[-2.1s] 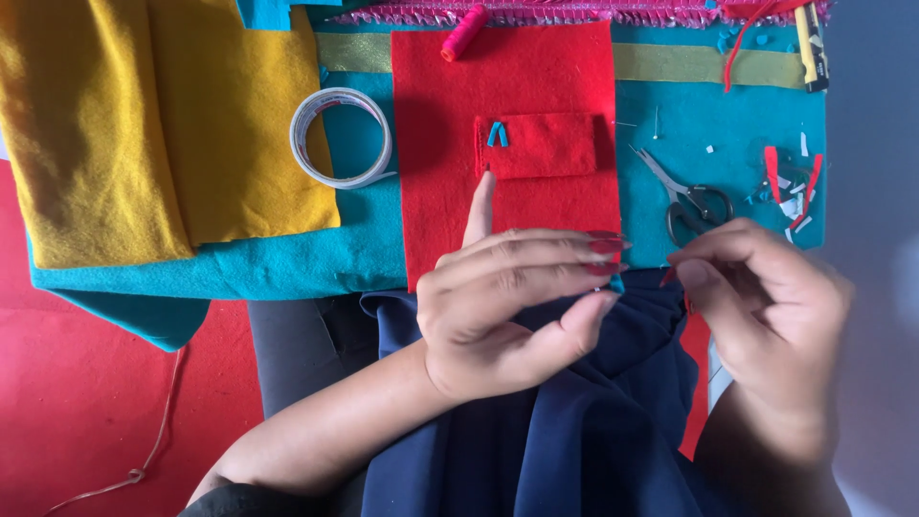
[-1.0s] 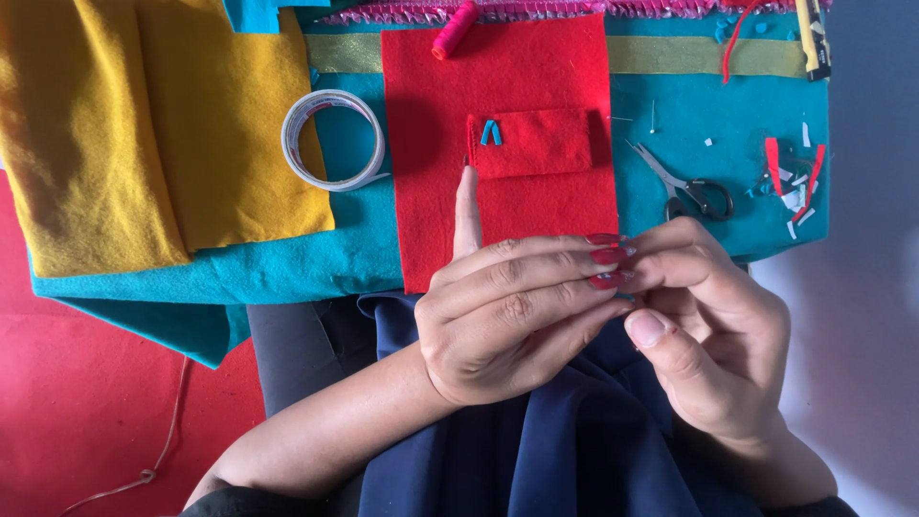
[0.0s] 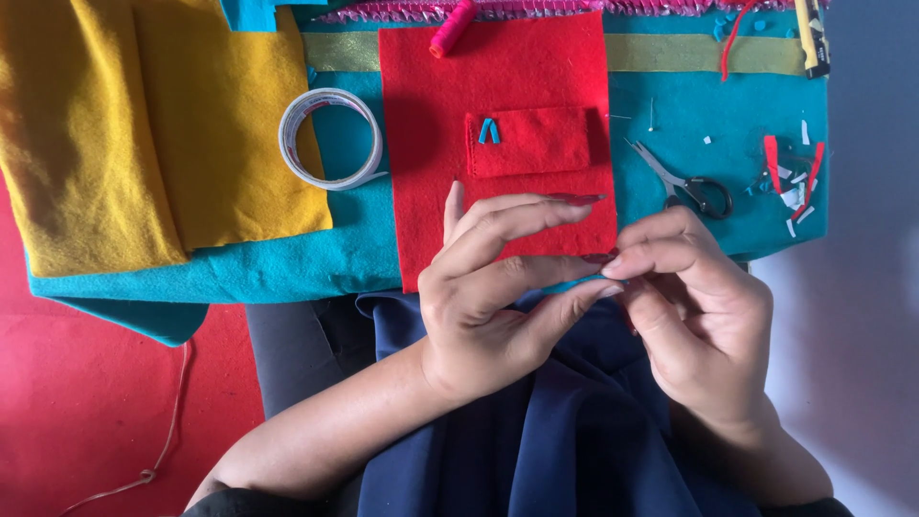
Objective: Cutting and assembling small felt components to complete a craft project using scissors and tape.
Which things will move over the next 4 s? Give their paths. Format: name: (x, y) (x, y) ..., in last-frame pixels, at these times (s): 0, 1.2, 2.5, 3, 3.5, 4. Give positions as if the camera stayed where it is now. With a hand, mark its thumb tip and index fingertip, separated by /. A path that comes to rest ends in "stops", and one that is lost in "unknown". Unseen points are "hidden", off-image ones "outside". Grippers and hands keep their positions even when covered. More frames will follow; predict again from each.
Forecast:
thin teal felt strip: (574, 283) (564, 232) (589, 294) (603, 303) (597, 294) (580, 291)
left hand: (608, 286)/(596, 272) (571, 235)/(585, 222) (584, 299)/(613, 250) (582, 313)/(620, 265) (589, 294)/(597, 273) (590, 284)/(581, 279)
right hand: (621, 275)/(611, 274) (664, 193)/(654, 158) (606, 298)/(620, 279) (614, 309)/(624, 286) (617, 291)/(619, 276) (615, 283)/(614, 268)

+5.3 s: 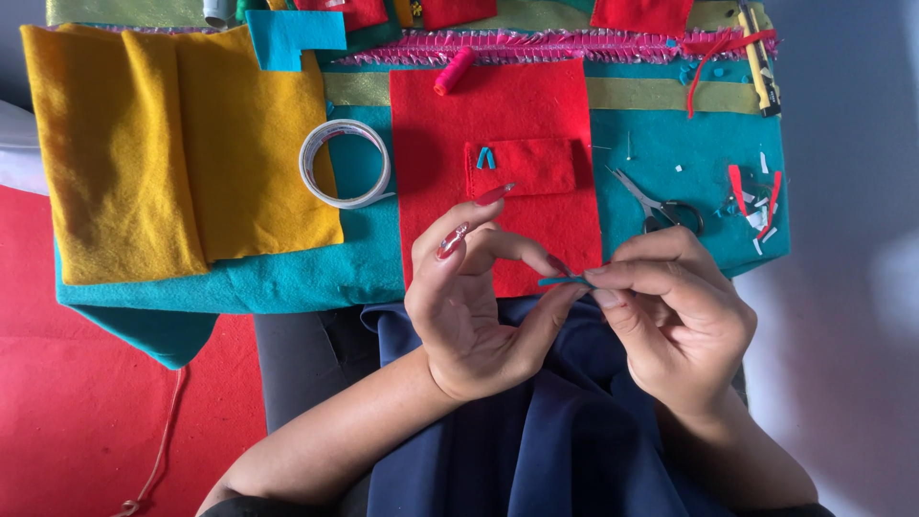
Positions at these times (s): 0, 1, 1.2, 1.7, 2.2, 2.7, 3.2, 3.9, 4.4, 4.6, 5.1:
thin teal felt strip: (566, 280) (573, 286) (574, 283) (580, 283) (572, 272) (576, 270) (581, 277) (562, 207) (568, 158) stops
left hand: (574, 280)/(461, 252) (568, 286)/(452, 255) (564, 285)/(439, 236) (561, 285)/(437, 238) (551, 274)/(409, 230) (548, 271)/(402, 222) (556, 279)/(418, 228) (552, 211)/(467, 119) (545, 166)/(508, 61) (547, 162)/(507, 57) (550, 161)/(544, 147)
right hand: (599, 281)/(595, 274) (600, 286)/(598, 271) (601, 288)/(598, 266) (604, 298)/(605, 268) (596, 316)/(598, 263) (610, 300)/(630, 232) (595, 288)/(609, 269) (617, 233)/(618, 221) (597, 169)/(600, 151) (571, 167)/(571, 161) (571, 169)/(565, 168)

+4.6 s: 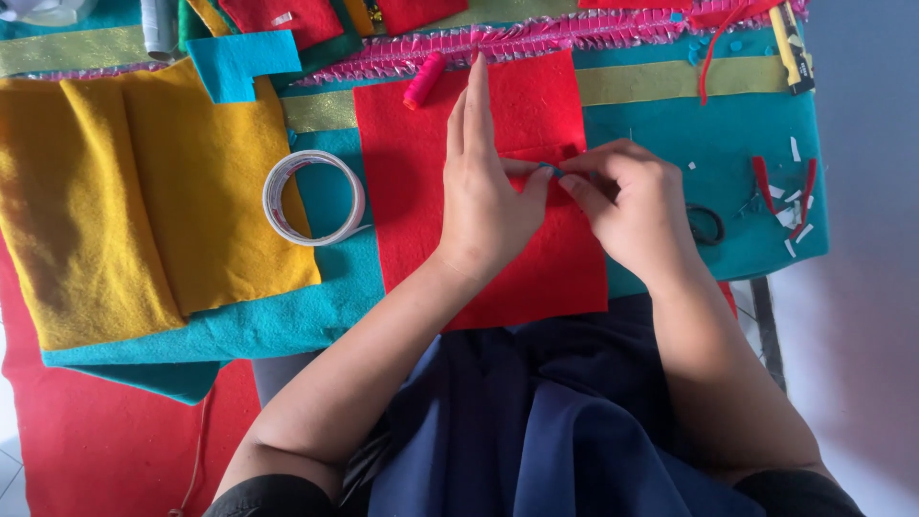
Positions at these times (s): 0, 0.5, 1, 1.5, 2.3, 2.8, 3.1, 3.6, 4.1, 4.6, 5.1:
thin teal felt strip: (550, 169) (552, 174) (543, 161) (540, 165) (535, 192) (381, 246) (403, 270) (445, 311) (437, 300) stops
left hand: (538, 173)/(477, 64) (540, 171)/(534, 155) (531, 160)/(533, 154) (540, 165)/(537, 165) (536, 189)/(529, 191) (391, 233)/(385, 235) (412, 251)/(405, 253) (446, 280)/(446, 278) (355, 265)/(320, 250) (340, 257)/(296, 231) (363, 240)/(295, 170)
right hand: (566, 176)/(565, 168) (566, 177)/(560, 176) (553, 163)/(552, 161) (554, 174)/(545, 166) (576, 169)/(570, 159) (610, 174)/(633, 116) (790, 188)/(837, 147) (905, 266)/outside (855, 260)/(871, 251) (799, 257)/(821, 252) outside/(874, 252)

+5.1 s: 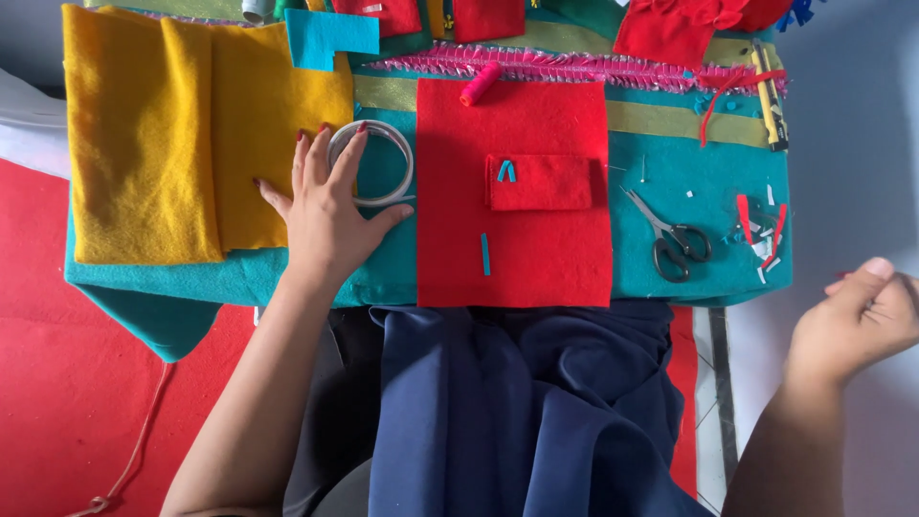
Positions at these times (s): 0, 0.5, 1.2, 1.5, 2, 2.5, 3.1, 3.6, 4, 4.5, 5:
roll of white tape: (369, 164) (419, 245) (533, 357) (531, 353) (538, 349) (545, 384) (540, 400) (537, 403) (533, 394) (358, 197) (359, 197)
small black-handled scissors: (665, 233) (665, 233) (665, 233) (671, 229) (738, 232) (640, 357) (640, 396) (635, 394) (652, 340) (676, 256) (676, 250)
small white tape piece: hidden hidden hidden hidden hidden hidden hidden (592, 359) (621, 303) (660, 224) (659, 222)
left hand: (406, 208)/(360, 134) (453, 252)/(407, 287) (559, 410)/(524, 337) (545, 396)/(537, 313) (559, 416)/(534, 288) (559, 447)/(558, 342) (550, 439)/(581, 386) (547, 443)/(578, 390) (547, 429)/(578, 379) (440, 252)/(420, 179) (494, 289)/(477, 235)
right hand: (877, 267)/(831, 284) (527, 251)/(521, 212) (610, 252)/(643, 194) (678, 256)/(696, 235) (703, 253)/(741, 234) (612, 402)/(628, 351) (647, 447)/(618, 393) (625, 444)/(625, 396) (632, 374)/(651, 343) (666, 294)/(697, 264) (659, 224)/(668, 221)

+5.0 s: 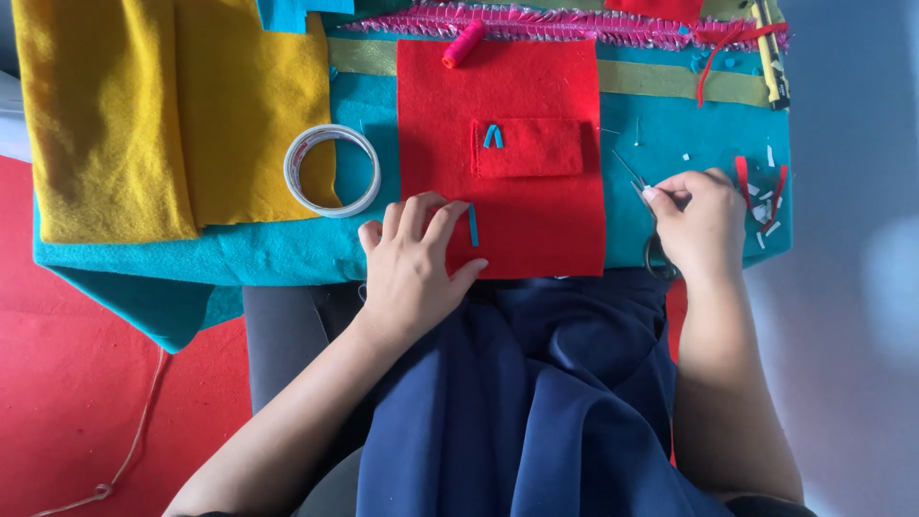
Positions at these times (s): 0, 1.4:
thin teal felt strip: (472, 225) (542, 281)
small white tape piece: (648, 191) (591, 214)
left hand: (479, 266)/(459, 209) (532, 279)/(524, 261)
right hand: (650, 195)/(659, 191) (546, 272)/(600, 211)

